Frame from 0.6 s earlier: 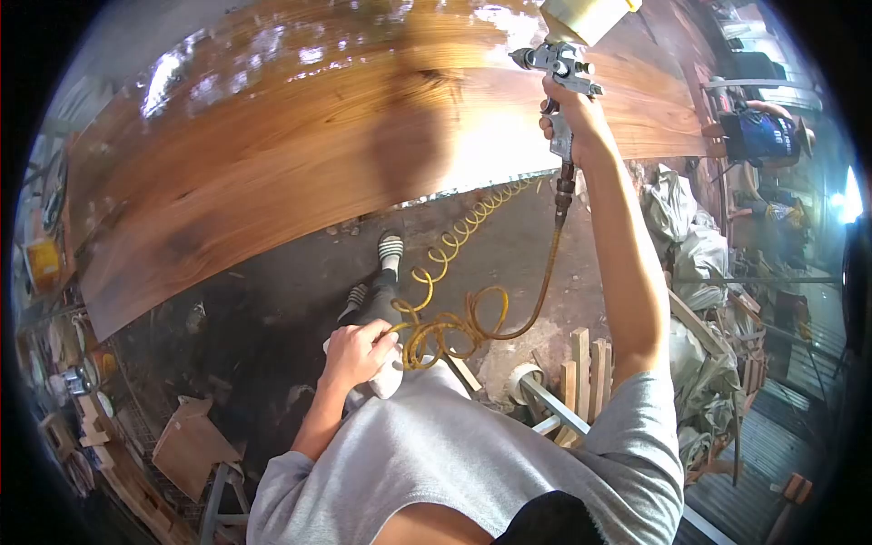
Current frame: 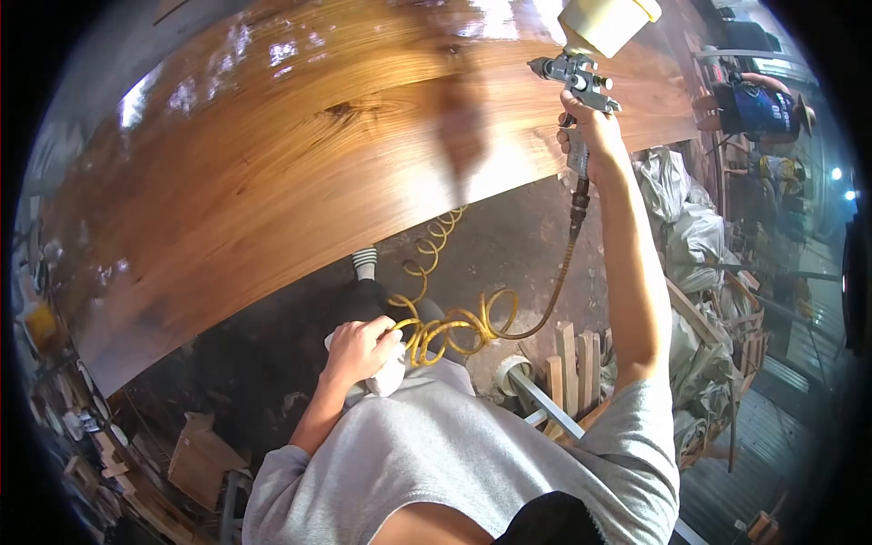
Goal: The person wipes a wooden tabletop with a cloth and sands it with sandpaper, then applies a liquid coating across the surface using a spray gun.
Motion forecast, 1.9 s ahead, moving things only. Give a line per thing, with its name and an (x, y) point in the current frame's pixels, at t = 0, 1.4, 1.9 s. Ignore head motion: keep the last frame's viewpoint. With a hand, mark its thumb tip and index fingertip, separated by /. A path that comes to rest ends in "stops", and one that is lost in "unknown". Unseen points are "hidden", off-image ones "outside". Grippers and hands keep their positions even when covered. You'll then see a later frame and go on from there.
spray gun with paint cup: (579, 74) (693, 92) (719, 105)
white cloth: (384, 372) (600, 275) (634, 257)
yellow coiled air hose: (443, 331) (627, 246) (656, 233)
left hand: (397, 333)/(391, 333) (604, 250)/(594, 251) (637, 234)/(628, 235)
right hand: (562, 93)/(568, 105) (684, 100)/(683, 106) (710, 112)/(709, 116)

